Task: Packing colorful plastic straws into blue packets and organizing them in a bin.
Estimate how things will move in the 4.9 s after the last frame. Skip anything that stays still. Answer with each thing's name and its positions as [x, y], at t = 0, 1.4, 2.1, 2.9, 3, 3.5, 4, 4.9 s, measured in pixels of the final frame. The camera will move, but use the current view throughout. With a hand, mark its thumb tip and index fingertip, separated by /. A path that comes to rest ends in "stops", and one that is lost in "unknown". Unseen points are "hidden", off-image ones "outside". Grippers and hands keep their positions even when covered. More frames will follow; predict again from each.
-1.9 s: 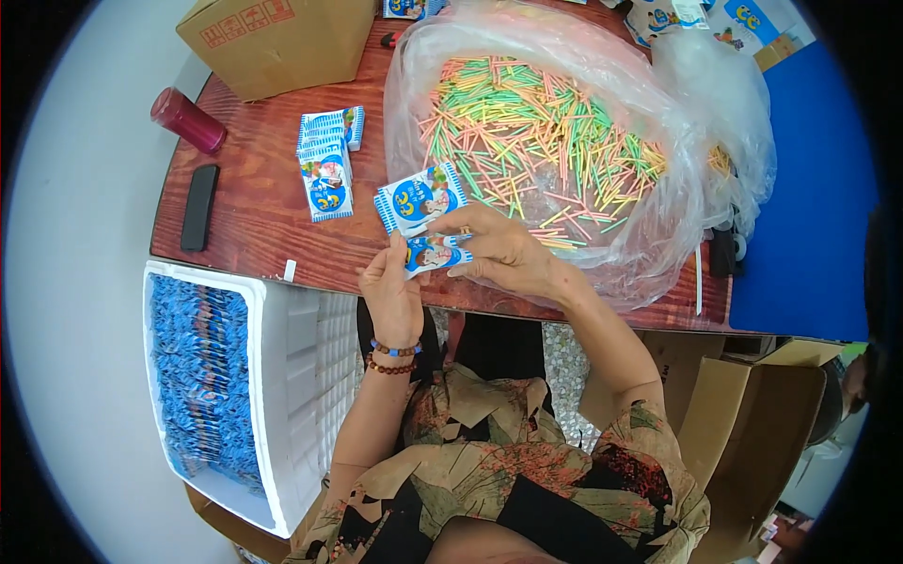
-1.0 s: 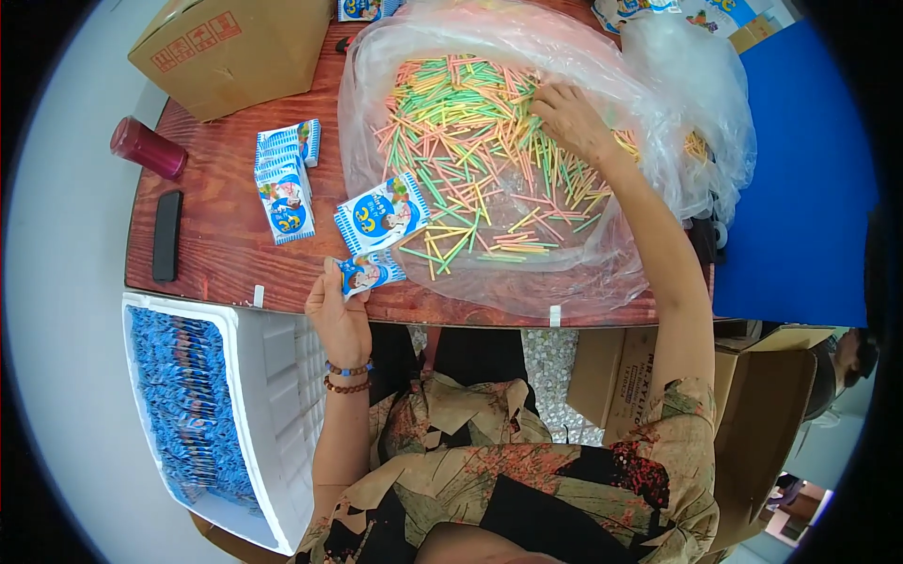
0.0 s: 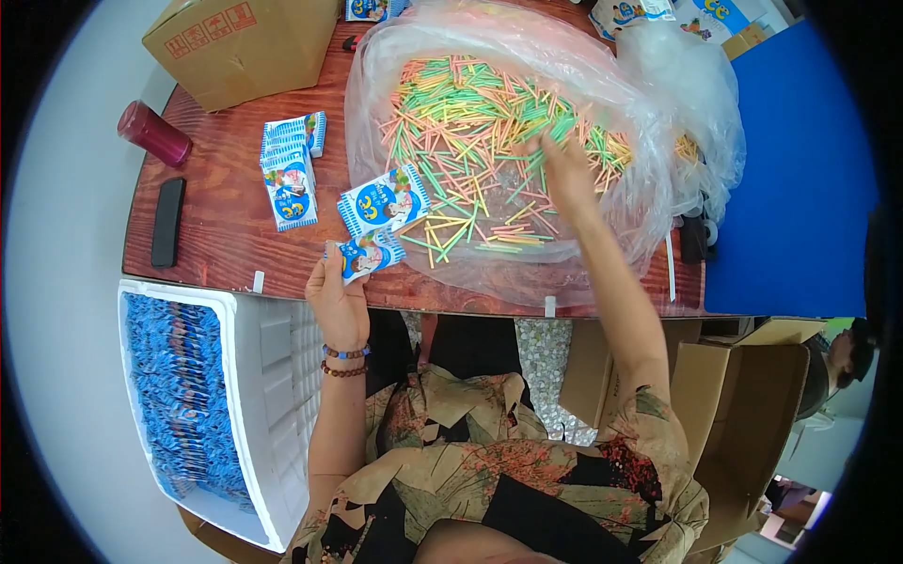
blue and white candy packet: [370, 255] [441, 221] [438, 217] [438, 221] [443, 219] [436, 235] [401, 261] [433, 261]
bunch of green straws: [543, 130] [535, 168] [508, 196] [526, 208] [538, 207] [490, 235] [452, 274] [508, 241]
left hand: [333, 248]/[348, 246] [392, 211]/[407, 214] [399, 210]/[417, 213] [401, 216]/[417, 216] [413, 226]/[417, 215] [412, 216]/[429, 213] [386, 246]/[405, 247] [397, 253]/[421, 257]
right hand: [550, 135]/[539, 130] [550, 153]/[536, 150] [521, 182]/[514, 171] [511, 207]/[501, 204] [508, 213]/[501, 202] [491, 267]/[496, 238] [464, 303]/[460, 265] [525, 230]/[511, 225]

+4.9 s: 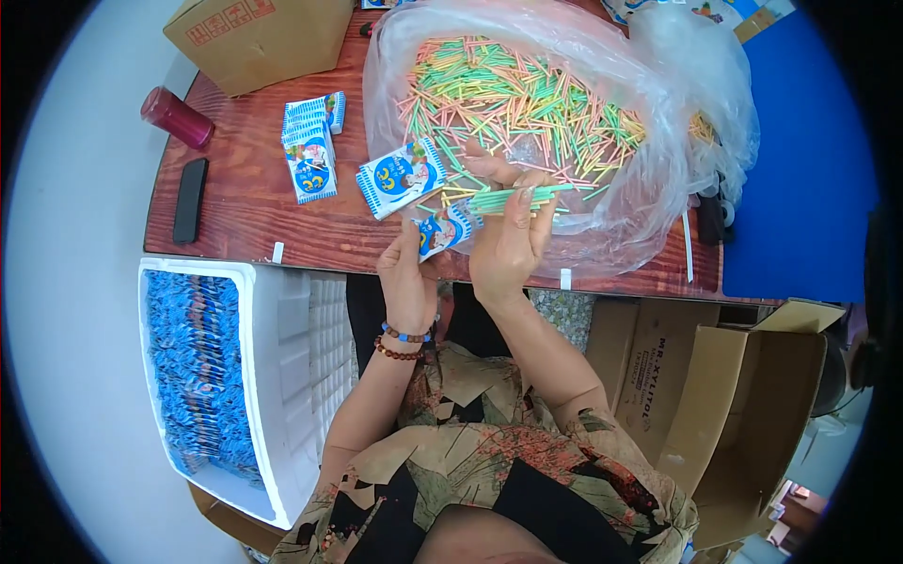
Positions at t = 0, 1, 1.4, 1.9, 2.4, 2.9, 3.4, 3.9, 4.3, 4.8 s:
blue and white candy packet: [443, 231] [417, 222] [416, 228] [418, 230] [408, 224] [398, 240] [426, 256] [408, 288] [375, 242] [317, 179]
left hand: [408, 223]/[432, 227] [383, 222]/[406, 218] [380, 226]/[403, 222] [382, 226]/[407, 224] [375, 229]/[398, 215] [370, 231]/[396, 220] [388, 258]/[401, 232] [398, 287]/[401, 268] [365, 266]/[355, 251] [345, 194]/[288, 173]
right hand: [526, 189]/[513, 186] [544, 167]/[541, 152] [535, 163]/[531, 158] [453, 203]/[446, 197] [436, 208]/[428, 199] [413, 245]/[420, 232] [451, 263]/[450, 241] [422, 295]/[412, 248] [392, 230]/[388, 227] [327, 157]/[328, 149]

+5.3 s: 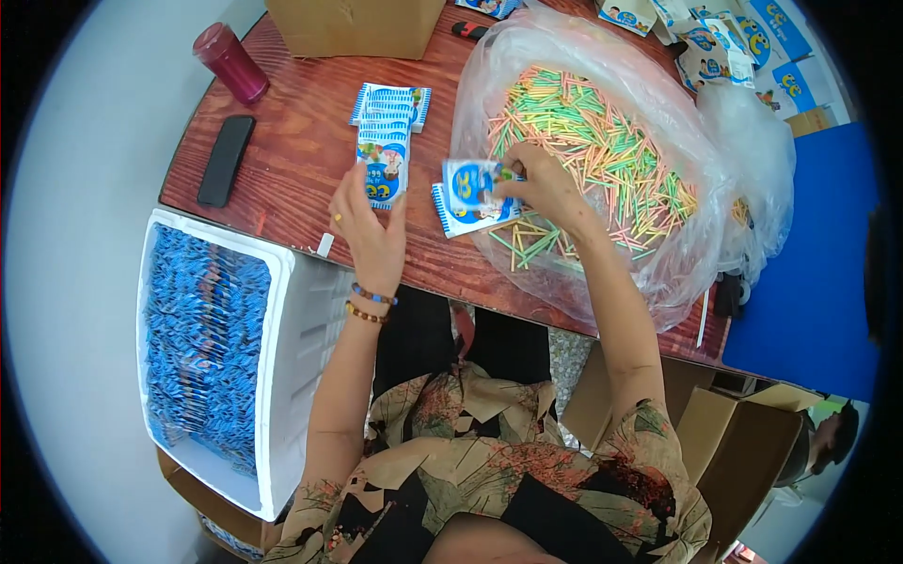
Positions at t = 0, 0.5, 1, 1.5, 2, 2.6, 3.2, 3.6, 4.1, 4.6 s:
blue and white candy packet: [480, 185] [492, 207] [498, 250] [488, 248] [493, 262] [497, 267] [495, 280] [474, 275] [478, 269] [480, 271]
large clear plastic bag of colorful straws: [590, 165] [590, 165] [590, 165] [590, 165] [590, 165] [590, 165] [590, 165] [590, 165] [586, 184] [591, 184]
left hand: [405, 199]/[365, 167] [461, 208]/[447, 186] [471, 238]/[473, 233] [455, 243]/[462, 237] [461, 252]/[468, 246] [449, 245]/[462, 248] [449, 254]/[470, 266] [429, 258]/[448, 264] [433, 251]/[450, 254] [435, 252]/[453, 254]
right hand: [503, 188]/[510, 165] [508, 209]/[512, 192] [514, 250]/[509, 235] [510, 272]/[504, 253] [517, 265]/[510, 253] [547, 279]/[545, 259] [504, 313]/[499, 293] [607, 263]/[612, 239] [581, 275]/[586, 269] [594, 279]/[595, 273]

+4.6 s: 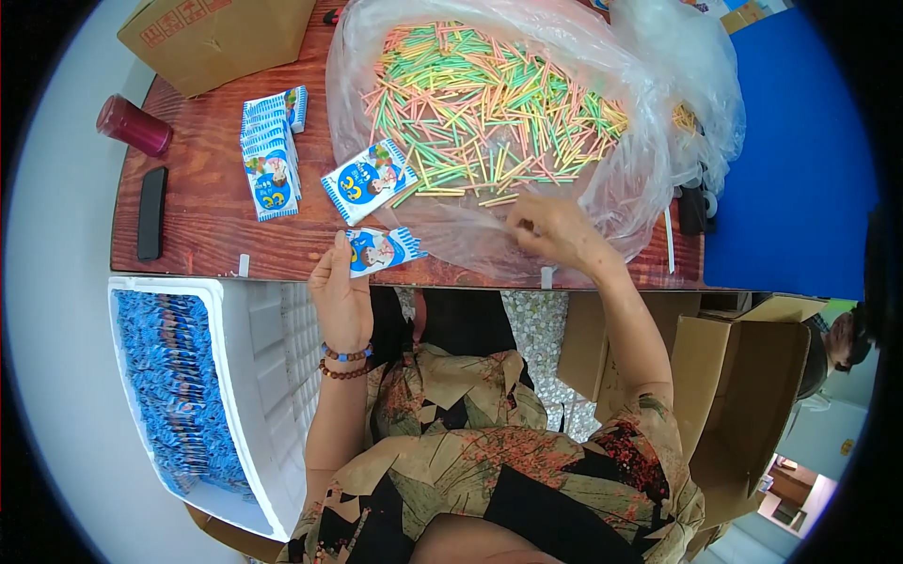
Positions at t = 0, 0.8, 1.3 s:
right hand: [520, 225]/[520, 219] [520, 178]/[509, 165] [535, 117]/[557, 113]

